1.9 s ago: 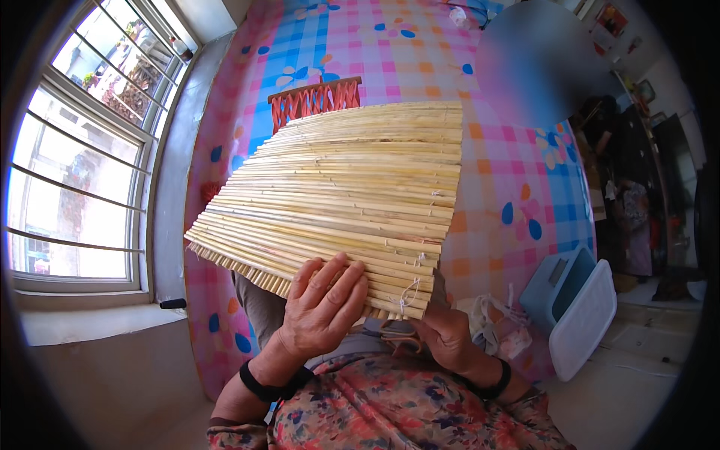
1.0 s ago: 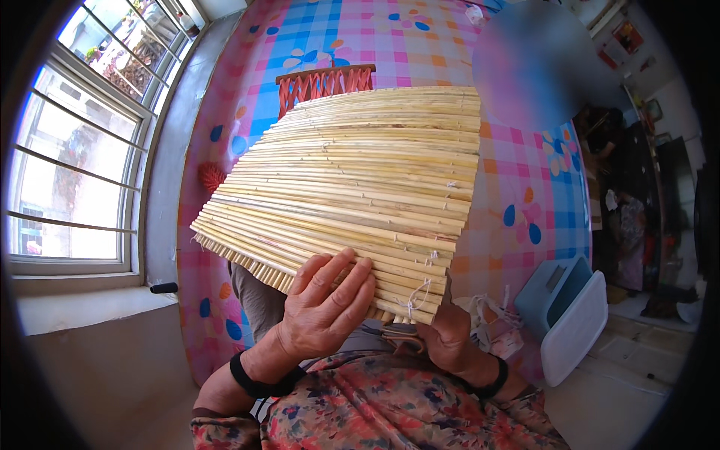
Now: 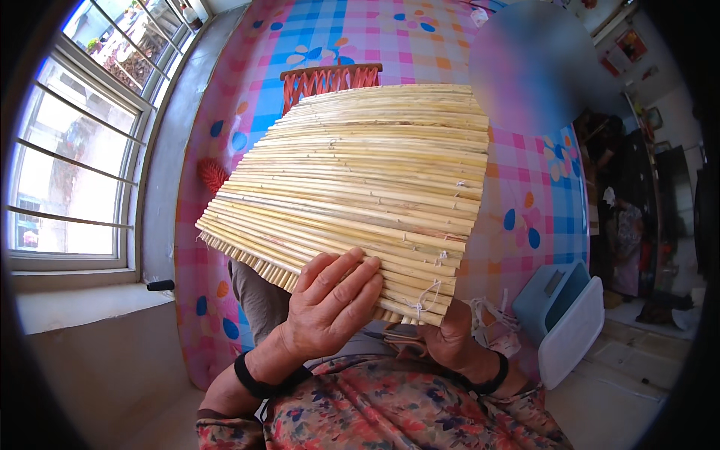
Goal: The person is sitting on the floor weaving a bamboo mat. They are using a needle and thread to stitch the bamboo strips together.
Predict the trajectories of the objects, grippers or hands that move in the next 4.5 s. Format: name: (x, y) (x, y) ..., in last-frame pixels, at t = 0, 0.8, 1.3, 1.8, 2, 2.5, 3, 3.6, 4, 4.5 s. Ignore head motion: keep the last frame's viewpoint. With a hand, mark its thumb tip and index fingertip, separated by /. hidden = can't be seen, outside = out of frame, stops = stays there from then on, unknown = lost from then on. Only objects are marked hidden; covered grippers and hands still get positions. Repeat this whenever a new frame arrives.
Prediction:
bamboo strip mat: (361, 193) (368, 173) (354, 157) (331, 234) (323, 286) (350, 274) (251, 227) (210, 229) (208, 223) (197, 222)
needle with white thread: hidden hidden hidden hidden hidden hidden (381, 246) (195, 286) (210, 263) (195, 281)
scissors: (406, 344) (406, 344) (406, 344) (406, 344) (406, 344) (406, 344) (406, 344) (304, 256) (309, 250) (363, 211)
left hand: (370, 300)/(376, 276) (386, 276)/(380, 248) (367, 262)/(357, 231) (369, 341)/(370, 325) (384, 366)/(374, 350) (368, 320)/(351, 304) (198, 257)/(177, 245) (129, 312)/(128, 302) stops
right hand: (411, 315)/(402, 304) (438, 291)/(441, 279) (416, 241)/(408, 223) (412, 223)/(382, 212) (396, 242)/(374, 223) (382, 278)/(371, 251) (432, 291)/(424, 275) (315, 266)/(314, 265) (312, 261)/(312, 260) (366, 213)/(370, 209)

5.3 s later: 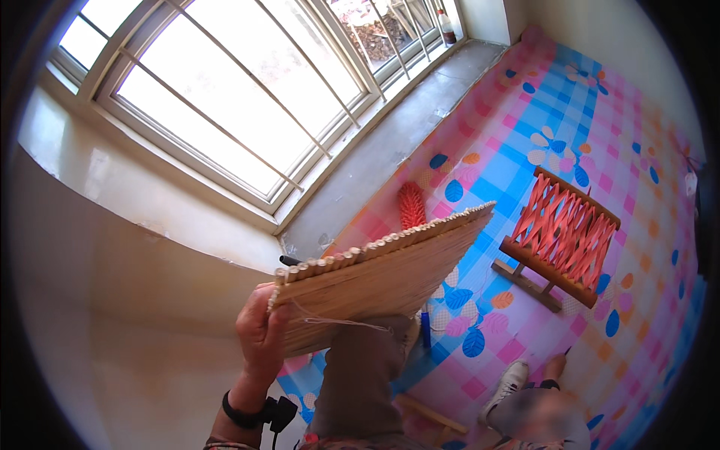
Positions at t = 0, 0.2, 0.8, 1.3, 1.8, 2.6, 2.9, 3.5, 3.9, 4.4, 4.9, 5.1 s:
bamboo strip mat: (377, 281) (383, 301) (390, 392) (432, 394) (450, 383) (453, 388) (450, 387) (449, 386) (438, 379) (470, 424) (480, 408) (481, 407)
needle with white thread: (343, 323) (358, 339) hidden hidden hidden hidden hidden hidden outside (514, 449) hidden hidden
left hand: (283, 309)/(282, 299) (318, 322)/(311, 308) outside/(412, 446) outside/(457, 444) (469, 440)/(473, 434) (468, 438)/(468, 432) (476, 427)/(475, 423) (474, 432)/(473, 428) (506, 413)/(496, 405) (505, 388)/(509, 370) (511, 388)/(512, 363) (512, 391)/(514, 368)
right hand: (548, 350)/(547, 354) (492, 321)/(489, 320) outside outside (481, 448)/(481, 442) (472, 447)/(474, 441) (481, 445)/outside (476, 447)/outside outside outside (513, 423)/(526, 415) (521, 418)/(534, 415)

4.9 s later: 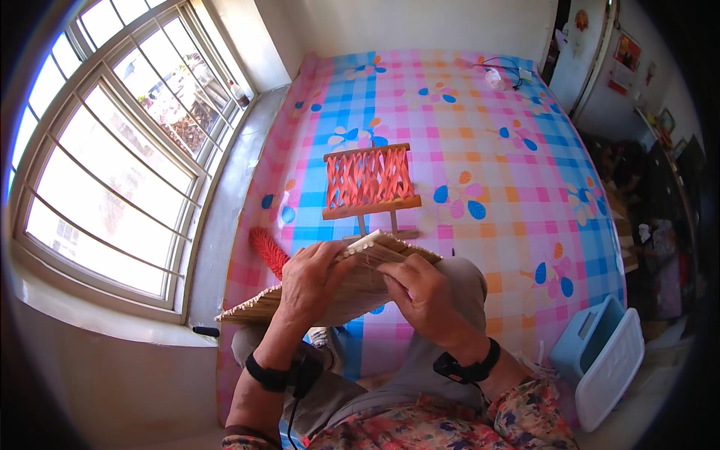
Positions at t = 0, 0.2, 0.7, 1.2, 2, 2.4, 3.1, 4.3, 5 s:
bamboo strip mat: (347, 287) (346, 285) (347, 287) (347, 288) (353, 289) (347, 324) (384, 338) stops
left hand: (352, 260)/(343, 248) (355, 261)/(345, 249) (354, 264)/(343, 254) (353, 265)/(342, 256) (360, 278)/(351, 267) (402, 335)/(395, 321) (407, 388)/(403, 370) (403, 386)/(401, 376) (402, 380)/(403, 370)
right hand: (385, 281)/(382, 267) (386, 275)/(386, 262) (388, 277)/(379, 259) (389, 282)/(378, 261) (402, 289)/(389, 270) (432, 346)/(425, 332) (448, 406)/(446, 400) (450, 408)/(443, 393) (448, 400)/(434, 383)

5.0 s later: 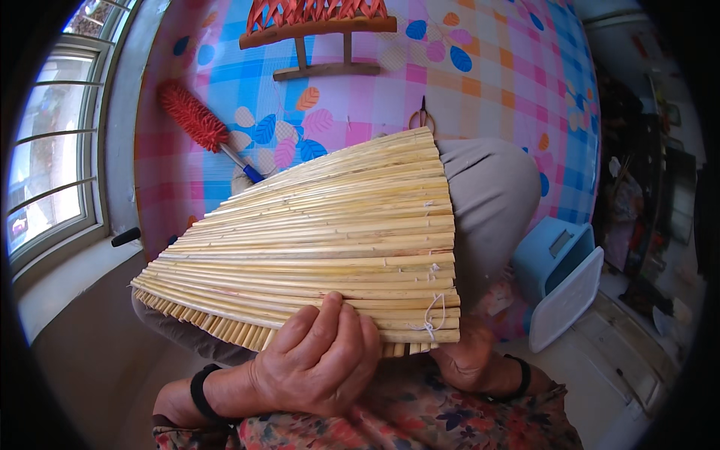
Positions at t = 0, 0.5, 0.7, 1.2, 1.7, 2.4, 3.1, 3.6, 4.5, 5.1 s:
bamboo strip mat: (332, 242) (329, 237) (330, 239) (323, 233) (316, 230) (320, 229) (319, 225) (321, 219) (231, 265) (183, 290)
needle with white thread: hidden hidden hidden hidden hidden (430, 277) (428, 276) (428, 275) (334, 262) (268, 289)
left hand: (361, 340)/(362, 322) (362, 333)/(361, 317) (365, 338)/(361, 323) (380, 320)/(371, 295) (381, 297)/(378, 272) (396, 284)/(393, 269) (402, 280)/(396, 265) (399, 276)/(394, 259) (328, 301)/(324, 289) (279, 331)/(259, 326)
right hand: (422, 343)/(406, 327) (416, 337)/(402, 320) (415, 340)/(399, 323) (430, 319)/(407, 305) (424, 286)/(403, 288) (438, 263)/(427, 268) (438, 262)/(427, 258) (438, 253)/(431, 262) (390, 263)/(391, 243) (267, 302)/(288, 299)

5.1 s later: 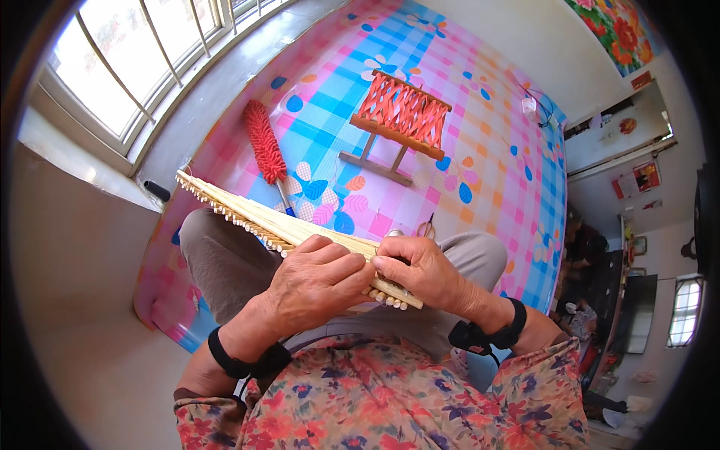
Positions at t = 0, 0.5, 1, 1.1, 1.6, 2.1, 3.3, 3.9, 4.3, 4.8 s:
bamboo strip mat: (295, 236) (304, 241) (245, 206) (244, 200) (286, 198) (263, 205) (216, 232) (205, 233) (223, 230) (223, 230)
needle with white thread: (375, 256) (391, 157) (432, 180) (393, 200) (348, 206) (324, 194) (278, 268) (301, 302) (302, 284) (254, 284)
left hand: (359, 294)/(369, 272) (345, 296)/(350, 272) (359, 238)/(358, 221) (352, 238)/(350, 219) (341, 228)/(325, 200) (317, 203)/(311, 201) (259, 309)/(270, 313) (292, 344)/(296, 345) (287, 305)/(296, 297) (216, 222)/(242, 238)
right hand: (375, 262)/(379, 270) (412, 109)/(395, 129) (470, 94)/(463, 102) (440, 130)/(426, 123) (374, 206)/(368, 172) (335, 206)/(335, 192) (312, 227)/(301, 212) (320, 267)/(313, 264) (329, 380)/(317, 377) (306, 396)/(278, 386)

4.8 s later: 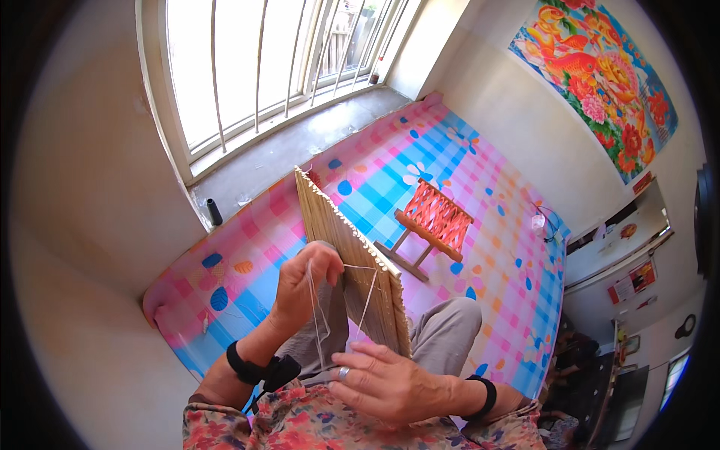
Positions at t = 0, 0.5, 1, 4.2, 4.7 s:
bamboo strip mat: (358, 268) (358, 268) (358, 268) (367, 254) (369, 261)
needle with white thread: (343, 304) (329, 299) (331, 295) (367, 259) (350, 284)
left hand: (325, 253)/(334, 272) (263, 244)/(296, 260) (299, 310)/(285, 291) (361, 249)/(353, 258) (371, 254)/(368, 257)
right hand: (352, 402)/(335, 387) (403, 315)/(396, 295) (313, 354)/(299, 339) (369, 273)/(371, 267) (392, 264)/(393, 262)

